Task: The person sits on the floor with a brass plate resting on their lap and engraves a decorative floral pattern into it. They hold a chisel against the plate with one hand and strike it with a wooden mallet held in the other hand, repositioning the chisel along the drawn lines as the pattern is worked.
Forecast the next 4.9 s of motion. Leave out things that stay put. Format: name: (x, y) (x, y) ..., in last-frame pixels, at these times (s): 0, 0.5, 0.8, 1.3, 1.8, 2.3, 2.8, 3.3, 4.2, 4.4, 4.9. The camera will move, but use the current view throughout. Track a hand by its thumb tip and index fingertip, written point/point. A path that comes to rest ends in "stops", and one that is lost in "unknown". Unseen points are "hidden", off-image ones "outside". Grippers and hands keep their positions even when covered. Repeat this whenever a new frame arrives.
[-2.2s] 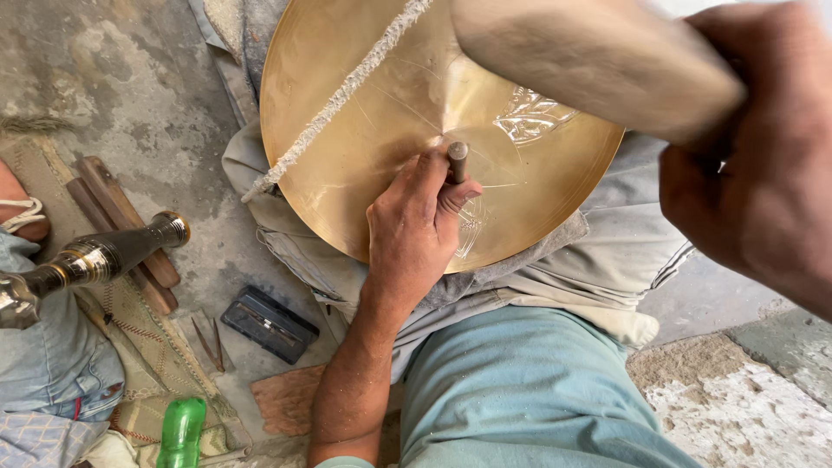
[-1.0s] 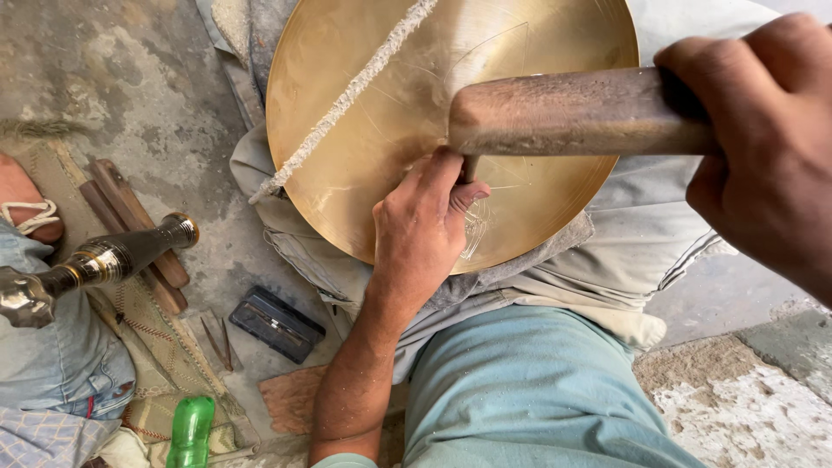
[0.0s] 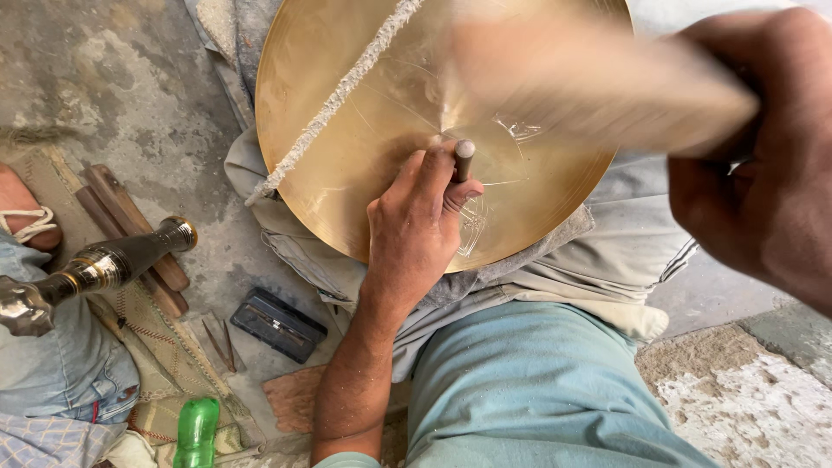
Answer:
wooden mallet stick: (682, 97) (638, 129) (695, 96) (708, 87) (639, 109) (681, 88) (713, 74) (674, 75) (765, 47) (660, 76) (652, 80)
engraving chisel: (463, 162) (465, 172) (455, 160) (466, 163) (462, 172) (466, 155) (457, 146) (465, 145) (461, 145) (458, 145) (455, 151)
left hand: (479, 179)/(464, 149) (479, 180)/(464, 156) (474, 176)/(453, 154) (477, 183)/(466, 145) (481, 178)/(463, 142) (477, 175)/(464, 136) (477, 167)/(463, 126) (482, 167)/(463, 129) (475, 165)/(460, 125) (474, 166)/(457, 131) (475, 166)/(456, 132)
right hand: (682, 137)/(669, 52) (707, 148)/(673, 75) (705, 130)/(713, 39) (696, 142)/(666, 48) (719, 117)/(653, 44) (697, 116)/(659, 52) (721, 100)/(696, 25) (721, 94)/(680, 24) (713, 91)/(682, 14) (706, 93)/(675, 15) (702, 86)/(674, 17)

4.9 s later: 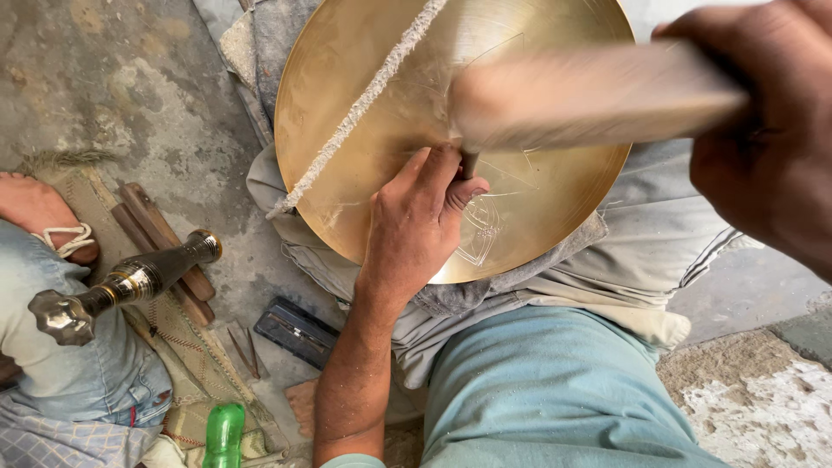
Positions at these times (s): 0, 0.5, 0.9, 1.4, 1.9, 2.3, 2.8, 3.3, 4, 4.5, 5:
wooden mallet stick: (663, 91) (701, 72) (664, 90) (755, 123) (806, 158) (813, 123) (818, 102) (672, 116) (709, 109) (760, 95) outside
engraving chisel: (468, 165) (465, 160) (466, 162) (384, 202) (355, 279) (504, 164) (530, 164) (528, 162) (524, 158) stops
left hand: (488, 179)/(468, 146) (485, 179)/(468, 145) (485, 175)/(465, 144) (424, 208)/(408, 196) (376, 280)/(353, 260) (522, 194)/(504, 152) (537, 194)/(523, 159) (533, 190)/(522, 157) (531, 187)/(518, 155) stops
right hand: (716, 95)/(683, 30) (725, 118)/(658, 48) (717, 109)/(674, 53) (737, 134)/(747, 88) (760, 155)/(782, 137) (742, 155)/(781, 133) (712, 176)/(756, 138) (672, 140)/(704, 84) (703, 138)/(723, 91) (741, 134)/(756, 68) (749, 150)/(745, 102)

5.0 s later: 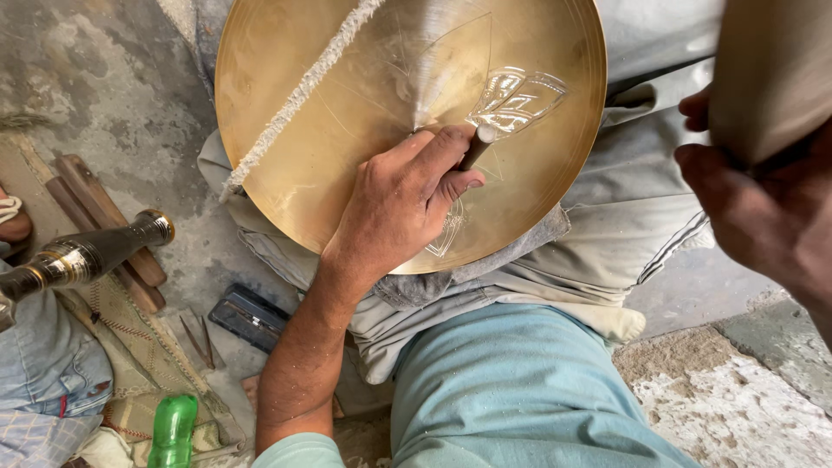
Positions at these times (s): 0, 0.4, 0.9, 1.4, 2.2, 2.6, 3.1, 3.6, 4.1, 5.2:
wooden mallet stick: (777, 91) (743, 100) (726, 106) (666, 123) (648, 97) (635, 100) (652, 72) (652, 73) (617, 91) (645, 68)
engraving chisel: (474, 148) (475, 147) (474, 146) (476, 152) (438, 151) (444, 146) (441, 137) (440, 138) (439, 148) (432, 140)
left hand: (483, 177)/(470, 137) (480, 176)/(469, 135) (481, 174)/(470, 131) (472, 171)/(470, 130) (465, 159)/(444, 131) (465, 165)/(444, 136) (463, 162)/(441, 134) (461, 162)/(441, 129) (459, 164)/(437, 126) (455, 160)/(434, 131)
right hand: (698, 148)/(696, 98) (696, 132)/(714, 72) (714, 154)/(719, 75) (702, 147)/(710, 79) (706, 119)/(688, 35) (707, 121)/(677, 42) (694, 104)/(671, 19) (688, 104)/(664, 25) (681, 99)/(650, 27) (682, 112)/(678, 25)

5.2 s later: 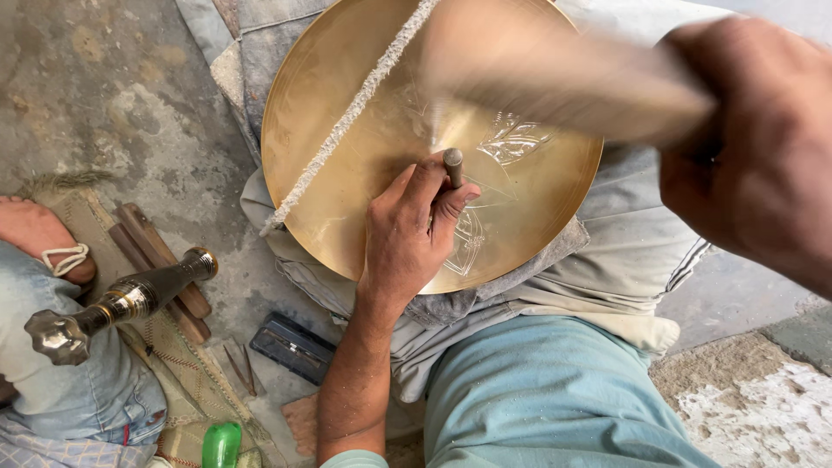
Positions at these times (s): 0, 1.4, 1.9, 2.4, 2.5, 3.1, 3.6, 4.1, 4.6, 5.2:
wooden mallet stick: (643, 94) (686, 85) (631, 74) (702, 50) (612, 86) (711, 52) (698, 58) (713, 61) (621, 116) (663, 96)
engraving chisel: (455, 170) (442, 174) (444, 173) (447, 170) (448, 181) (446, 169) (448, 170) (450, 170) (448, 181) (412, 175)
left hand: (477, 187)/(456, 162) (467, 188)/(443, 169) (467, 191)/(444, 163) (467, 189)/(446, 166) (467, 189)/(446, 164) (467, 188)/(445, 163) (466, 190)/(446, 157) (465, 190)/(446, 155) (465, 193)/(447, 159) (446, 186)/(431, 177)
right hand: (684, 128)/(668, 57) (658, 134)/(640, 69) (657, 122)/(639, 67) (648, 107)/(632, 59) (649, 105)/(632, 60) (638, 100)/(635, 66) (619, 106)/(619, 55) (638, 115)/(651, 97) (665, 121)/(643, 75) (669, 126)/(640, 66)

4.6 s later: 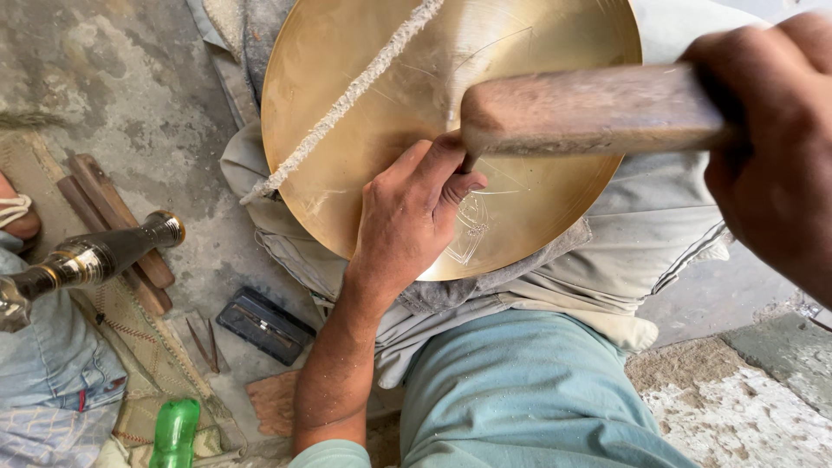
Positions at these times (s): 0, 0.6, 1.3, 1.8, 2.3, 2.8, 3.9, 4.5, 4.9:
wooden mallet stick: (663, 109) (718, 90) (691, 59) (645, 67) (685, 52) (774, 33) (680, 68) (772, 162) (793, 137)
engraving chisel: (468, 161) (432, 149) (453, 152) (457, 154) (459, 143) (467, 139) (478, 135) (265, 272) (300, 239)
left hand: (485, 175)/(470, 136) (470, 166)/(454, 153) (478, 170)/(457, 147) (479, 167)/(456, 145) (480, 163)/(462, 124) (481, 163)/(465, 124) (483, 160)/(479, 109) (296, 267)/(271, 253) (328, 245)/(313, 229)
right hand: (708, 119)/(697, 65) (714, 124)/(704, 53) (703, 77)/(660, 12) (710, 79)/(660, 8) (689, 89)/(670, 24) (683, 76)/(678, 32) (676, 98)/(688, 77) (713, 141)/(736, 130) (719, 162)/(755, 148)

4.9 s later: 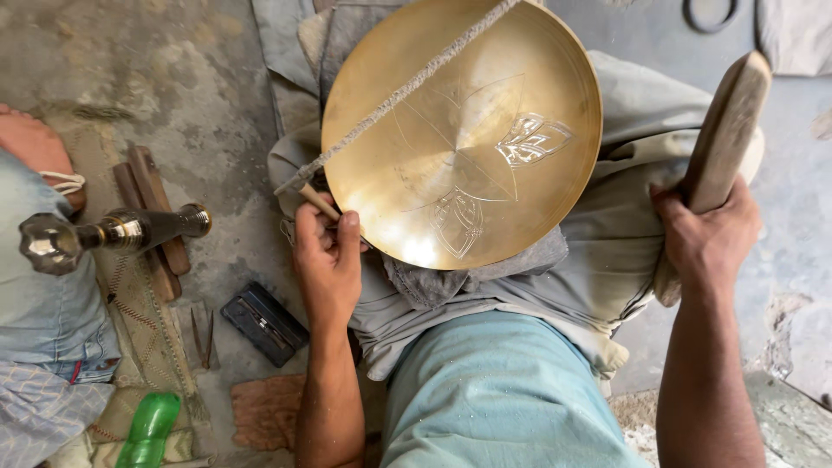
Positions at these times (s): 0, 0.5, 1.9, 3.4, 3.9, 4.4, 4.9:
wooden mallet stick: (711, 175) (719, 202) (656, 58) (623, 89) (588, 83) (578, 81) (568, 68)
engraving chisel: (328, 209) (349, 247) (433, 142) (433, 156) (441, 168) (437, 168) (440, 157)
left hand: (349, 216)/(338, 204) (378, 247)/(361, 251) (455, 151)/(438, 131) (455, 164)/(437, 149) (460, 166)/(442, 156) stops
right hand: (659, 191)/(686, 183) (665, 205)/(702, 198) (671, 89)/outside (648, 85)/(612, 54) (631, 86)/(577, 19) (628, 84)/(562, 15) (624, 103)/(577, 27)

